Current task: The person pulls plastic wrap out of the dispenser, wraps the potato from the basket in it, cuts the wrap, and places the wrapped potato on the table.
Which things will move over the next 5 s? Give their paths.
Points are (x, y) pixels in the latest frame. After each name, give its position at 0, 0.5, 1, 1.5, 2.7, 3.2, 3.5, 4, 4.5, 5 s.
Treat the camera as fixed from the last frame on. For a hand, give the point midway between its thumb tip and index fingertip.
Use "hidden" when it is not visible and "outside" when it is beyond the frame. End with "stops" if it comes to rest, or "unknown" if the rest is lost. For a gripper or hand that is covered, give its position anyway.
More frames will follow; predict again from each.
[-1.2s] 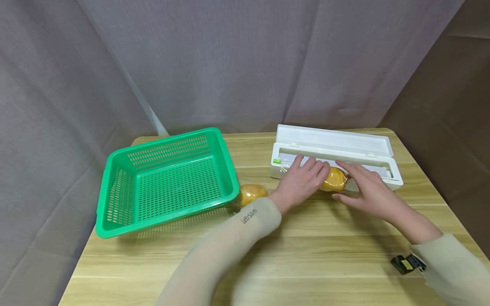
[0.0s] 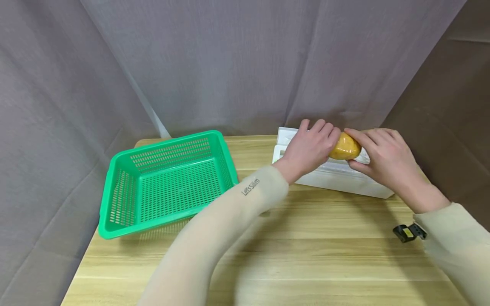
yellow potato: (344, 146) (351, 143) (341, 184) (327, 199) (322, 197) stops
clear plastic wrap sheet: (344, 150) (350, 147) (341, 183) (330, 195) (324, 194) (323, 194) (319, 194) stops
left hand: (338, 139) (343, 135) (334, 176) (328, 198) (326, 196) (322, 191) (305, 172) (288, 159) stops
right hand: (356, 149) (361, 144) (350, 183) (338, 199) (339, 198) (337, 197) (337, 196) (328, 179) (303, 164) (289, 163)

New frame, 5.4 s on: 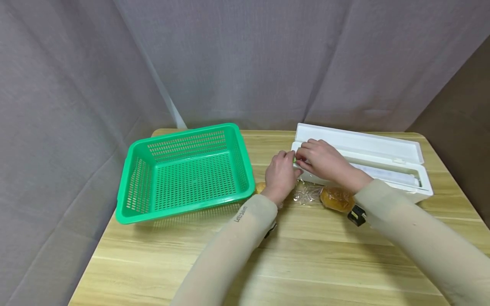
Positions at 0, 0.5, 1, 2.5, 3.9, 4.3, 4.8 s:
green slide cutter: (296, 162) (298, 162) (313, 165) (391, 182) (428, 190) hidden hidden
clear plastic wrap sheet: (335, 197) (335, 197) (335, 197) (335, 197) (335, 197) (335, 197) (346, 195)
left hand: (305, 161) (305, 163) (306, 164) (305, 165) (305, 164) (304, 162) (311, 174)
right hand: (305, 161) (311, 162) (326, 165) (402, 183) (430, 192) (407, 190) (405, 191)

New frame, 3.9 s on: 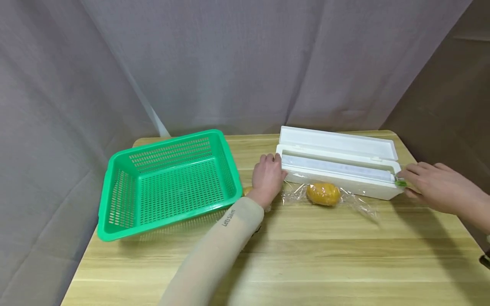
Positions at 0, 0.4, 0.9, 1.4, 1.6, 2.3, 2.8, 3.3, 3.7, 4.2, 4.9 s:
yellow potato: (323, 194) (323, 194) (323, 194) (323, 194) (323, 194) (323, 194) (323, 194) (324, 193) (325, 193) (326, 194) (319, 204)
clear plastic wrap sheet: (328, 193) (328, 193) (328, 194) (328, 193) (328, 194) (327, 194) (327, 195) (330, 194) (331, 193) (331, 194) (325, 204)
left hand: (290, 165) (289, 164) (296, 174) (298, 184) (298, 188) (293, 190) (291, 194) (292, 193) (313, 192) (325, 193) (318, 206)
right hand: (403, 185) (383, 184) (381, 186) (383, 192) (381, 191) (380, 195) (375, 204) (380, 200) (356, 194) (348, 198) (339, 202)

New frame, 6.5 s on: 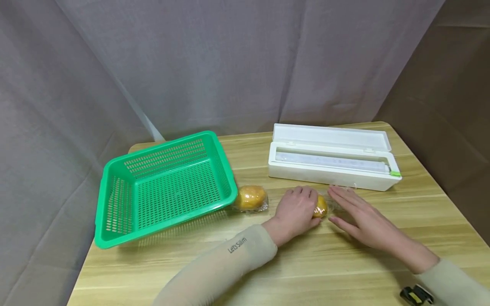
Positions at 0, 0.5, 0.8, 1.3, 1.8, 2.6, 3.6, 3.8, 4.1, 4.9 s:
yellow potato: (313, 206) (310, 204) (309, 209) (309, 214) (308, 217) (308, 220) (305, 221) stops
clear plastic wrap sheet: (320, 205) (318, 202) (315, 207) (310, 216) (308, 219) (309, 220) (303, 229) (301, 231) (301, 232) (302, 227)
left hand: (324, 206) (319, 205) (318, 211) (316, 211) (317, 216) (315, 217) (307, 216) (307, 218) (308, 221) (304, 225)
right hand: (335, 204) (346, 205) (346, 209) (345, 199) (340, 190) (327, 183) (315, 203) (313, 213) (313, 221) (311, 226)

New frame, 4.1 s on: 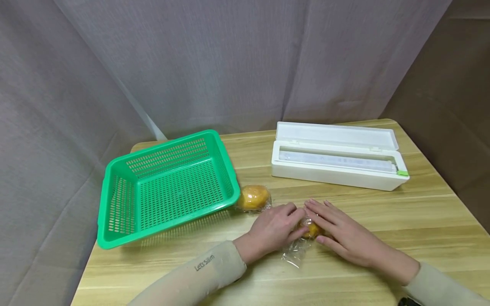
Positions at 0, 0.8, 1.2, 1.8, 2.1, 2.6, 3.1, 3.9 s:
clear plastic wrap sheet: (305, 233) (306, 228) (308, 222) (314, 217) (318, 220) (317, 221) (313, 214) (311, 213)
left hand: (312, 222) (308, 226) (309, 226) (312, 221) (316, 218) (324, 209) (322, 221) (319, 224)
right hand: (318, 222) (315, 227) (323, 216) (331, 205) (338, 208) (340, 220) (337, 218) (329, 185)

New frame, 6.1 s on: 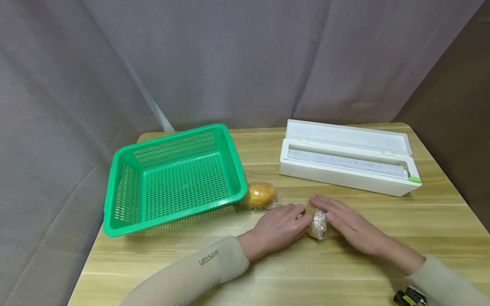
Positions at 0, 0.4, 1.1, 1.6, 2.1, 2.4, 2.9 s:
yellow potato: (316, 223) (316, 224) (317, 220) (315, 219) (310, 218) (299, 221) (271, 225)
clear plastic wrap sheet: (318, 224) (318, 224) (316, 220) (314, 219) (310, 218) (298, 221) (271, 225)
left hand: (318, 220) (315, 224) (315, 224) (311, 220) (307, 217) (297, 220) (269, 225)
right hand: (325, 205) (325, 218) (329, 208) (329, 216) (325, 214) (322, 213) (325, 209)

